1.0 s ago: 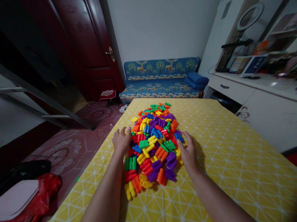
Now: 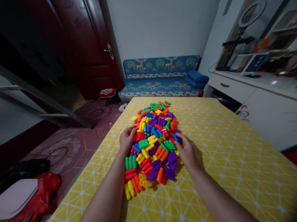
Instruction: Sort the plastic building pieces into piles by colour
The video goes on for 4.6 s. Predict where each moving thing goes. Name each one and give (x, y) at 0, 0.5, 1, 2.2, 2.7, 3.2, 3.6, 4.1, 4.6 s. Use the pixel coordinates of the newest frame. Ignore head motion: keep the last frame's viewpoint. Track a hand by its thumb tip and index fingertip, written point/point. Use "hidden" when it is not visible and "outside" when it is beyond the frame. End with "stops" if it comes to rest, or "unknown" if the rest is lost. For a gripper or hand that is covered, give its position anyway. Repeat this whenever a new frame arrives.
blue plastic building piece: (176, 138) (176, 138) (176, 138) (177, 139) (176, 138) (185, 137) (189, 132) (183, 113) (183, 113)
right hand: (176, 141)/(176, 134) (177, 141)/(176, 134) (176, 141)/(175, 134) (176, 141)/(174, 135) (177, 140)/(176, 134) (185, 136)/(185, 131) (188, 133)/(185, 129) (182, 116)/(182, 113) (177, 131)/(176, 125)

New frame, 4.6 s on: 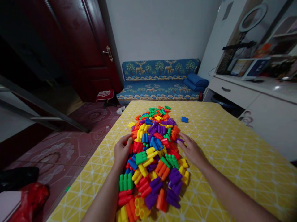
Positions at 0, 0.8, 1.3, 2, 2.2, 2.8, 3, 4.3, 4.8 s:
blue plastic building piece: (185, 120) (185, 120) (185, 120) (191, 118) (200, 119) stops
small bunch of purple building pieces: hidden hidden hidden hidden hidden hidden hidden (156, 129) (200, 129)
right hand: (179, 141)/(178, 134) (182, 144)/(177, 137) (182, 142)/(178, 135) (184, 125)/(187, 119) (190, 124)/(194, 119) (186, 127)/(188, 121) (173, 121)/(173, 117) (159, 132)/(156, 126) (200, 129)/(199, 126)

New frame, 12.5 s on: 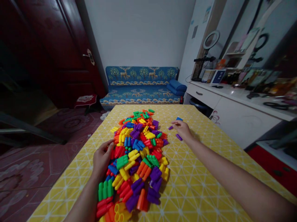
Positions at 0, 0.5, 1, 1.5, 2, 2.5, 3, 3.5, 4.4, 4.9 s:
blue plastic building piece: (179, 119) (179, 121) (171, 129) (137, 144) stops
small bunch of purple building pieces: (179, 137) (179, 137) (177, 136) (176, 135) (174, 135) (172, 121) stops
right hand: (173, 125)/(170, 124) (179, 125)/(176, 121) (171, 131)/(170, 127) (169, 133)/(167, 128) (174, 138)/(173, 129) (169, 125)/(168, 121) (167, 124)/(171, 117) (166, 128)/(165, 124) (166, 129)/(165, 129) (166, 129)/(165, 129)

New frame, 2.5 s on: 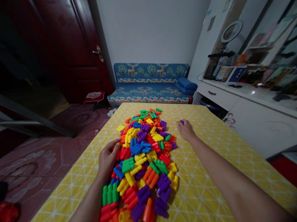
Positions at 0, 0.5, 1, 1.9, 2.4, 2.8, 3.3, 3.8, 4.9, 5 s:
left hand: (120, 143)/(120, 140) (120, 143)/(120, 141) (120, 143)/(120, 141) (120, 143)/(121, 140) (119, 143)/(120, 140) (119, 143)/(120, 140) (119, 143)/(121, 141) (125, 145)/(124, 138) (173, 132)/(168, 129) (171, 122)/(168, 119)
right hand: (178, 126)/(177, 122) (176, 126)/(180, 118) (175, 130)/(174, 126) (174, 130)/(173, 131) (174, 131)/(173, 131) (173, 133)/(170, 129) (161, 145)/(161, 134) (162, 147)/(158, 139) (183, 140)/(176, 137) (183, 140)/(176, 137)

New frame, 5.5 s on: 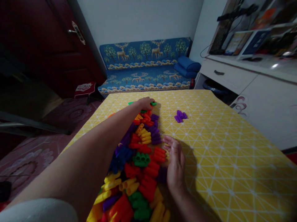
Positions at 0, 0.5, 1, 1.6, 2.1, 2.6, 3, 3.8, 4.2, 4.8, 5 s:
heap of multicoloured building pieces: (135, 166) (122, 172) (118, 183) (121, 177) (121, 173) (121, 173) (124, 169) (124, 170) (123, 169) (114, 181) (114, 181)
left hand: (150, 109)/(154, 103) (142, 121)/(151, 119) (150, 190)/(149, 163) (136, 153)/(134, 144) (134, 155)/(132, 149) (134, 155)/(132, 150) (134, 155)/(131, 150) (134, 155)/(132, 150) (133, 154)/(131, 149) (133, 155)/(131, 142) (130, 152)/(129, 142)
right hand: (176, 144)/(167, 138) (174, 142)/(166, 137) (170, 143)/(163, 137) (151, 152)/(150, 144) (143, 138)/(141, 125) (155, 130)/(151, 123) (156, 138)/(155, 128) (154, 145)/(155, 130) (153, 152)/(150, 132) (131, 153)/(135, 138) (129, 148)/(134, 139)

